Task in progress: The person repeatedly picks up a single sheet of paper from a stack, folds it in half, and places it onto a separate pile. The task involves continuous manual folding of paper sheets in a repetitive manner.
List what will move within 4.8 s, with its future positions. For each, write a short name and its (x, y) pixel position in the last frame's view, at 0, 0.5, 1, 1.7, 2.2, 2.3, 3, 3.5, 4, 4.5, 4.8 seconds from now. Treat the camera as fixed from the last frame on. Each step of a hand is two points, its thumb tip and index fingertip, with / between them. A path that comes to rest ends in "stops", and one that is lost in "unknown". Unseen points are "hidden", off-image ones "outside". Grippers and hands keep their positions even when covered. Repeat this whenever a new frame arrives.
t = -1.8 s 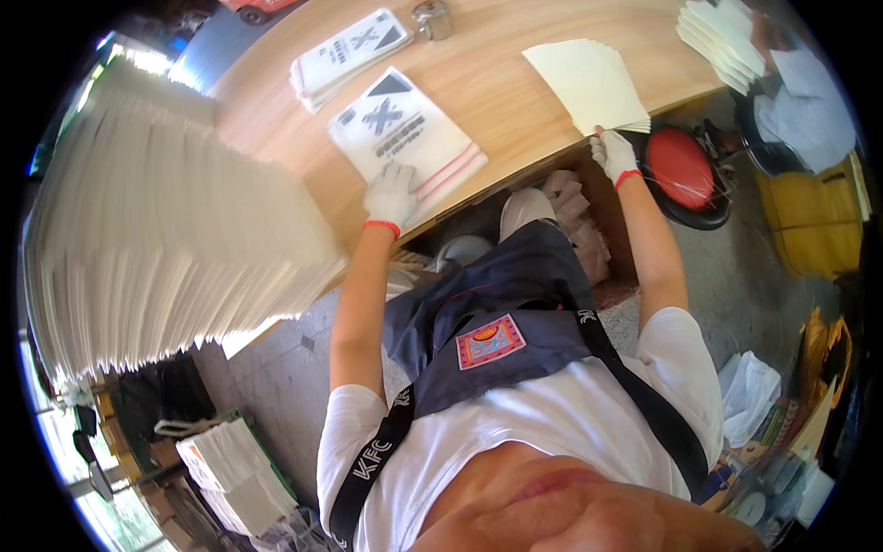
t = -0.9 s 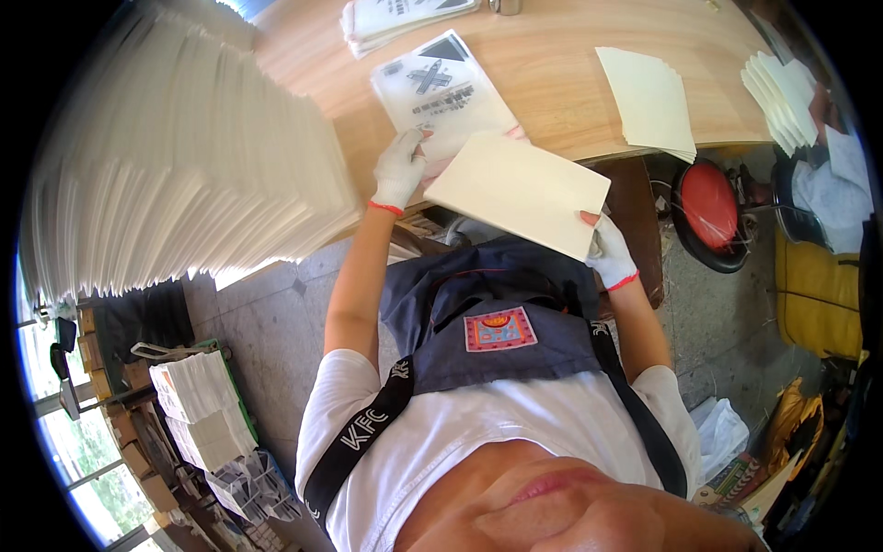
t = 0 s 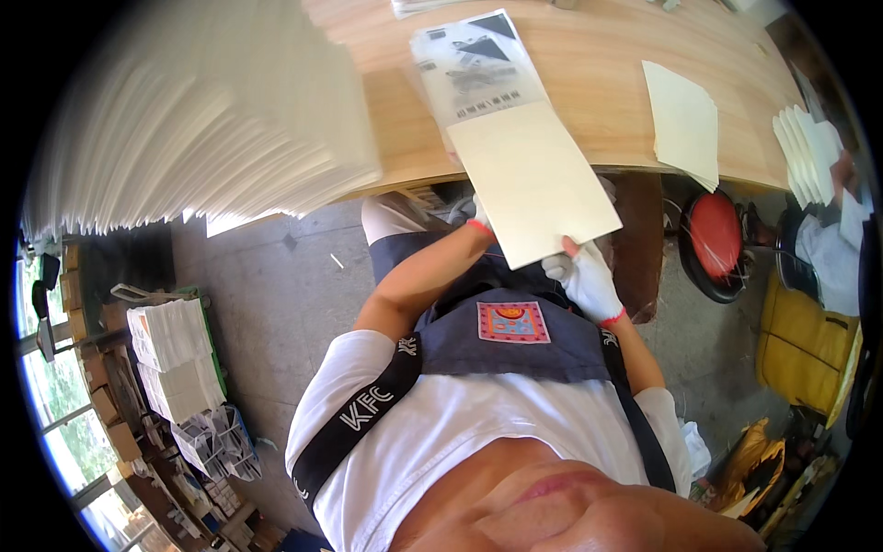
cream paper sheets: (533, 179) (492, 113) (491, 117) (486, 130) (481, 115) (487, 90) hidden hidden hidden hidden hidden
printed clear plastic sleeve: (483, 105) (491, 111) (491, 117) (484, 126) (480, 112) (488, 86) hidden hidden hidden hidden hidden
cream paper sheets: (682, 119) (682, 119) (682, 119) (682, 119) (682, 119) (682, 119) (682, 119) (682, 119) (667, 139) (567, 189) (547, 169)
left hand: (527, 181)/(530, 165) (491, 202)/(496, 201) (458, 199)/(464, 205) (451, 192)/(441, 196) (459, 164)/(443, 167) (456, 178)/(424, 169) unknown
right hand: (568, 239)/(558, 231) (522, 189)/(509, 187) (507, 199)/(506, 198) (549, 177)/(556, 175) (538, 167)/(531, 170) (543, 150)/(527, 150) unknown

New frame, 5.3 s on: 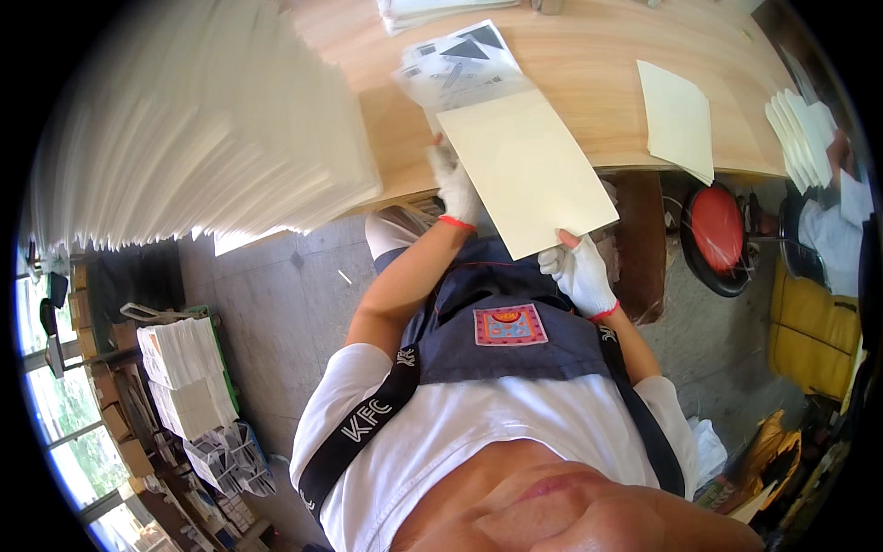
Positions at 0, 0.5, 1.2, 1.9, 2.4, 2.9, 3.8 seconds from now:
cream paper sheets: (527, 170) (498, 138) (468, 125) (477, 127) (478, 143) (267, 24) hidden
printed clear plastic sleeve: (472, 108) (492, 123) (476, 116) (477, 124) (476, 139) (249, 30) hidden
left hand: (470, 147)/(461, 133) (502, 196)/(505, 191) (475, 197)/(481, 201) (461, 203)/(460, 202) (440, 196)/(438, 199) (96, 193)/(76, 159) (407, 233)/(411, 224)
right hand: (565, 232)/(554, 224) (526, 190)/(519, 182) (483, 201)/(478, 187) (556, 186)/(555, 169) (566, 170)/(562, 179) (463, 12)/outside (643, 158)/(637, 157)

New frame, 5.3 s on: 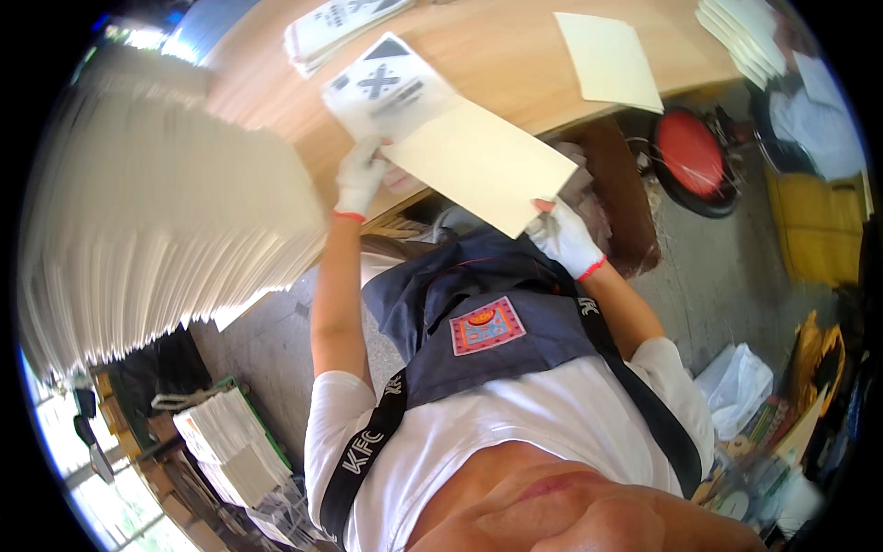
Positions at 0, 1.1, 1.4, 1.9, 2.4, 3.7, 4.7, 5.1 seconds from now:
cream paper sheets: (480, 161) (454, 173) (449, 176) (441, 153) (408, 138) (414, 148) (373, 145) hidden
printed clear plastic sleeve: (396, 106) (390, 131) (382, 131) (428, 138) (412, 136) (417, 147) (378, 137) hidden
left hand: (377, 156)/(387, 144) (384, 177)/(391, 170) (415, 174)/(411, 162) (467, 210)/(468, 197) (432, 217)/(440, 215) (402, 234)/(400, 233) (369, 202)/(358, 205) unknown
right hand: (536, 200)/(529, 195) (520, 207)/(510, 203) (515, 210)/(503, 205) (488, 193)/(478, 185) (466, 208)/(457, 206) (604, 192)/(606, 184) (470, 157)/(462, 161) unknown

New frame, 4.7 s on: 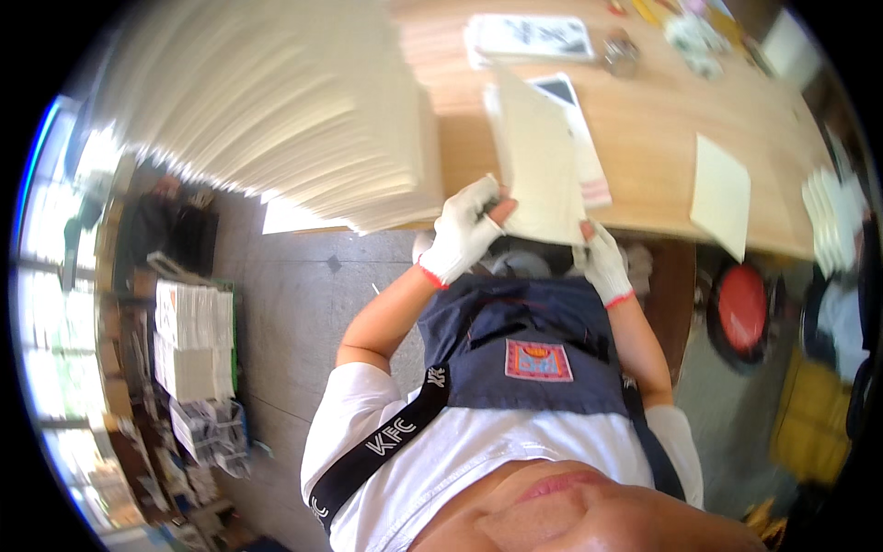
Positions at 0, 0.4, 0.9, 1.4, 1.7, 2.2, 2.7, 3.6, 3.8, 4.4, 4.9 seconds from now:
cream paper sheets: (720, 195) (720, 195) (720, 195) (720, 195) (720, 195) (724, 205) (595, 253) (590, 221) (588, 227) (555, 170) (550, 171)
printed clear plastic sleeve: (577, 138) (577, 138) (577, 138) (577, 138) (577, 138) (577, 138) (558, 145) (547, 149) (539, 161) (555, 167) (550, 171)
left hand: (506, 205)/(493, 202) (86, 126)/(84, 113) (178, 208)/(175, 191) (445, 258)/(450, 249) (473, 249)/(480, 242) (522, 207)/(525, 194) (510, 187)/(515, 172) (531, 191)/(512, 168) (549, 205)/(568, 202) (536, 247)/(542, 246) (507, 244)/(514, 248)
right hand: (588, 218)/(578, 218) outside (506, 42)/(491, 51) (727, 260)/(733, 257) (730, 254)/(728, 252) (732, 218)/(728, 214) (658, 266)/(645, 261) (627, 274)/(624, 261) (628, 279)/(621, 268) (571, 241)/(558, 239) (575, 237)/(575, 234)

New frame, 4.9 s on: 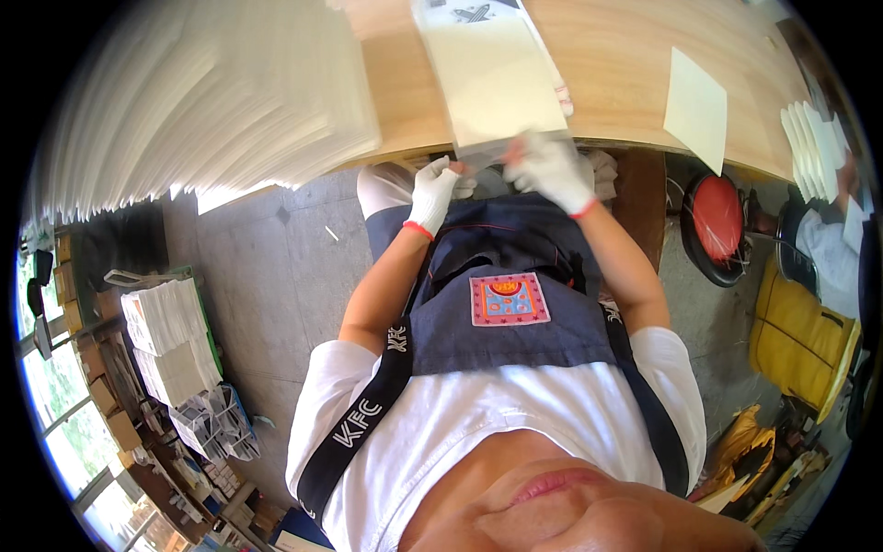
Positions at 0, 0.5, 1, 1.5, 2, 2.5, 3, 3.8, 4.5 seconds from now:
cream paper sheets: (495, 81) (494, 90) (488, 102) outside hidden hidden hidden hidden hidden
printed clear plastic sleeve: (495, 81) (492, 88) (485, 97) outside hidden hidden hidden hidden hidden
cream paper sheets: (697, 108) (697, 108) (697, 108) (697, 108) (697, 108) (697, 108) (700, 104) (553, 131) (504, 84)
printed clear plastic sleeve: hidden hidden (501, 56) (501, 56) (501, 56) (501, 56) (501, 56) (489, 48) (502, 77)
left hand: (455, 166)/(464, 169) (463, 162)/(454, 161) (436, 150)/(437, 152) (239, 54)/(214, 59) unknown
right hand: (531, 151)/(532, 147) (565, 164)/(562, 148) (567, 136)/(564, 149) outside unknown

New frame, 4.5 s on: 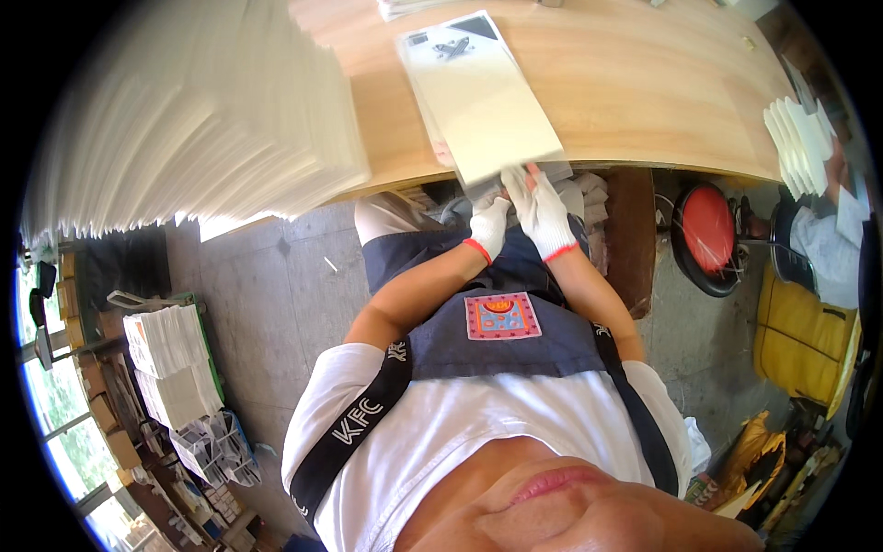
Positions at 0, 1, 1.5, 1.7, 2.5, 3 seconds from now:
cream paper sheets: (488, 115) (482, 122) (473, 132) (472, 134) hidden hidden
printed clear plastic sleeve: (484, 108) (482, 122) (472, 128) (471, 130) hidden hidden
left hand: (504, 198)/(509, 191) (434, 202)/(434, 197) (433, 185)/(429, 192) (423, 181)/(428, 184) unknown
right hand: (540, 173)/(526, 163) (621, 233)/(626, 229) (533, 170)/(541, 171) (554, 165)/(549, 176) unknown

